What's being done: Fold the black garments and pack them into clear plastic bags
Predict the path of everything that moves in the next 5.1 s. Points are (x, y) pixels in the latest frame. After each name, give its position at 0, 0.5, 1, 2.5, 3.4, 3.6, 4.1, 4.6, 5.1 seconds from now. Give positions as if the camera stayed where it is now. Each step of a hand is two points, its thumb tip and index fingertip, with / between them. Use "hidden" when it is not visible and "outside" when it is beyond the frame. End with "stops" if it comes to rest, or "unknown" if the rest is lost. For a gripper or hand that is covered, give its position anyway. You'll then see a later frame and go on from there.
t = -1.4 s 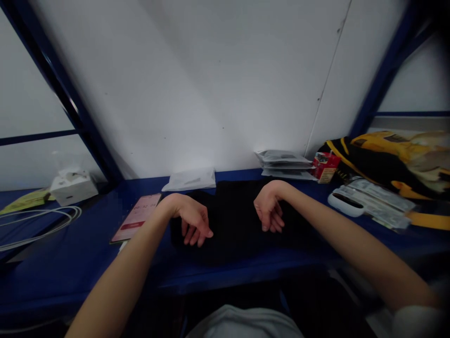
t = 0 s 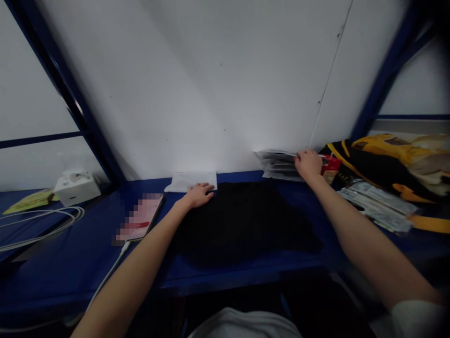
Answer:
clear plastic bag: (281, 157) (234, 170) (229, 170) (235, 169) (229, 183) (231, 185) (231, 186) (230, 180) (202, 161)
black garment: hidden (238, 170) (230, 171) (239, 168) (237, 182) (238, 185) (238, 179) (256, 147) (261, 145)
left hand: (214, 193)/(214, 187) (217, 179)/(213, 165) (207, 168)/(210, 172) (207, 169)/(207, 172) (222, 179)/(221, 178) (224, 182)/(223, 180) (223, 180)/(222, 180) (213, 172)/(212, 173) (181, 161)/(179, 162)
right hand: (297, 157)/(297, 156) (250, 166)/(246, 165) (253, 160)/(253, 160) (262, 148)/(268, 151) (237, 187)/(231, 178) (241, 193)/(234, 180) (243, 185)/(240, 182) (261, 148)/(256, 146) (268, 144)/(260, 146)

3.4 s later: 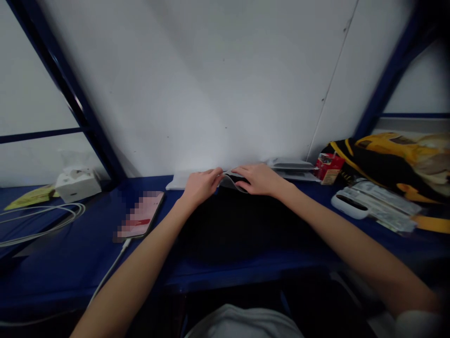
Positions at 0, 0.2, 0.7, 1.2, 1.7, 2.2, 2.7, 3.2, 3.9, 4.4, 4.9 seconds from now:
clear plastic bag: (231, 180) (233, 182) (233, 183) (232, 177) (202, 157) (199, 170) (202, 175) stops
black garment: (238, 179) (239, 183) (239, 177) (258, 144) (262, 143) (256, 148) (246, 158) (235, 184) (231, 188) (238, 184) (248, 197)
left hand: (223, 177)/(221, 175) (225, 179)/(224, 178) (223, 178)/(222, 177) (213, 169)/(212, 170) (181, 158)/(179, 159) (189, 176)/(184, 166) (193, 183)/(189, 182) (223, 174)/(226, 181) (224, 176)/(223, 176) (211, 182)/(221, 171) (234, 195)/(242, 186)
right hand: (237, 185)/(231, 175) (241, 191)/(235, 177) (243, 183)/(241, 180) (263, 146)/(258, 143) (269, 141)/(261, 143) (263, 149)/(262, 149) (255, 161)/(251, 156) (247, 182)/(239, 172) (248, 209)/(233, 189) (272, 173)/(263, 173) unknown

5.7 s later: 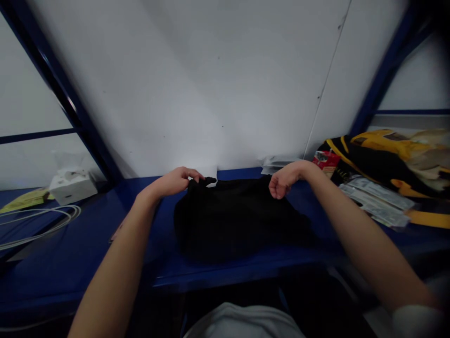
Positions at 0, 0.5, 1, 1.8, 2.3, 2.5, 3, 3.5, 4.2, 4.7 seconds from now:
black garment: (236, 202) (236, 204) (232, 204) (238, 206) (238, 208) (235, 211) stops
left hand: (187, 187)/(197, 190) (203, 197)/(202, 181) (182, 189)/(189, 181) (217, 194)/(215, 178) (211, 206)/(213, 207) (218, 232)/(221, 240) (223, 227)/(213, 236) (194, 222)/(183, 222) (223, 222)/(215, 226) (222, 222)/(213, 225)
right hand: (280, 203)/(277, 197) (260, 192)/(272, 193) (269, 175)/(275, 176) (262, 188)/(267, 192) (280, 204)/(273, 201) (276, 204)/(277, 208) (262, 239)/(277, 238) (259, 242)/(276, 237) (253, 184)/(261, 188) (291, 169)/(300, 160)

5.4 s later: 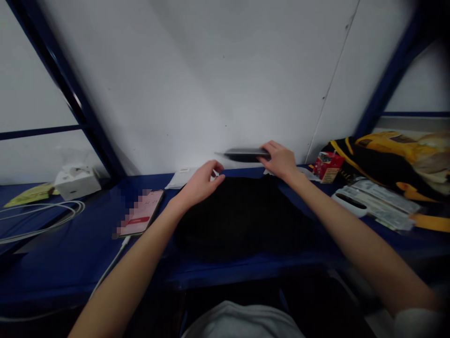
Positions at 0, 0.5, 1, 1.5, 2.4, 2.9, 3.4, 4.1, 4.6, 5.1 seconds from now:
clear plastic bag: (245, 155) (232, 173) (228, 172) (227, 175) (232, 173) (237, 167) (241, 165) (237, 183) (239, 182) (241, 172)
black garment: (247, 155) (234, 174) (230, 174) (231, 177) (236, 173) (240, 168) (242, 160) (242, 180) (240, 173) (273, 122)
left hand: (223, 179)/(223, 175) (220, 183)/(218, 180) (217, 175)/(217, 170) (222, 174)/(220, 173) (226, 170)/(225, 171) (220, 166)/(219, 167) (210, 169)/(211, 169) (227, 177)/(227, 176) (222, 172)/(221, 174) (210, 163)/(208, 166)
right hand: (260, 158)/(260, 151) (241, 176)/(238, 169) (241, 169)/(241, 168) (239, 173)/(239, 174) (245, 166)/(246, 169) (262, 150)/(262, 153) (267, 144)/(265, 144) (248, 191)/(245, 180) (250, 178)/(242, 171) (284, 126)/(270, 125)

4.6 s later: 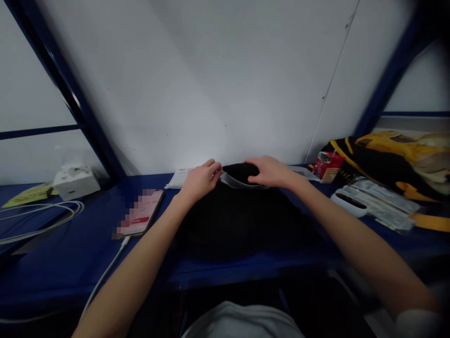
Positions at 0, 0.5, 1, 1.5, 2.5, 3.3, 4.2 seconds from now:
clear plastic bag: (239, 182) (241, 172) (204, 159) (196, 175) (191, 176) stops
black garment: (240, 173) (273, 122) (264, 136) (247, 167) (244, 180) (240, 180) (242, 198)
left hand: (222, 173)/(221, 174) (210, 163)/(208, 167) (179, 154)/(178, 158) (179, 184)/(177, 183) (228, 179)/(226, 181) (231, 180)/(229, 176) (220, 188)/(219, 181)
right hand: (250, 178)/(243, 171) (284, 126)/(270, 125) (279, 134)/(267, 138) (258, 169)/(249, 161) (264, 177)/(264, 172) (263, 199)/(262, 194) (273, 190)/(268, 187)

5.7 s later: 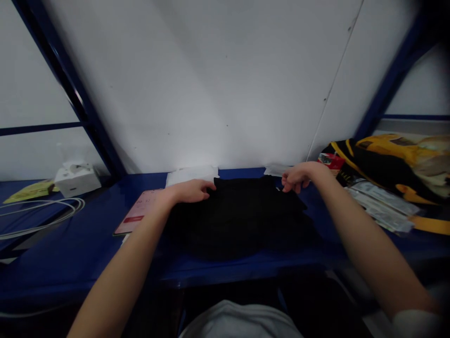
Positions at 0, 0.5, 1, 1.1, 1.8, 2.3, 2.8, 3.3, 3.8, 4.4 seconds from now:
black garment: (243, 199) (244, 199) (242, 195) (242, 195) (235, 199) (233, 202) stops
clear plastic bag with black garment: (277, 170) (277, 170) (277, 170) (277, 170) (277, 170) (277, 170) (277, 170) (277, 170) (288, 171) (293, 154)
left hand: (206, 198)/(217, 192) (209, 187)/(208, 187) (211, 185)/(205, 185) (210, 185)/(205, 184) (204, 199)/(200, 197) (198, 201)/(198, 199) (203, 234)/(206, 239) (216, 229)/(208, 234) (213, 202)/(210, 195) (214, 203)/(211, 193)
right hand: (286, 193)/(285, 190) (281, 182)/(281, 182) (284, 170)/(281, 172) (284, 168)/(281, 171) (269, 178)/(265, 175) (270, 201)/(261, 198) (281, 245)/(281, 251) (264, 230)/(257, 239) (287, 177)/(285, 167) (296, 161)/(299, 157)

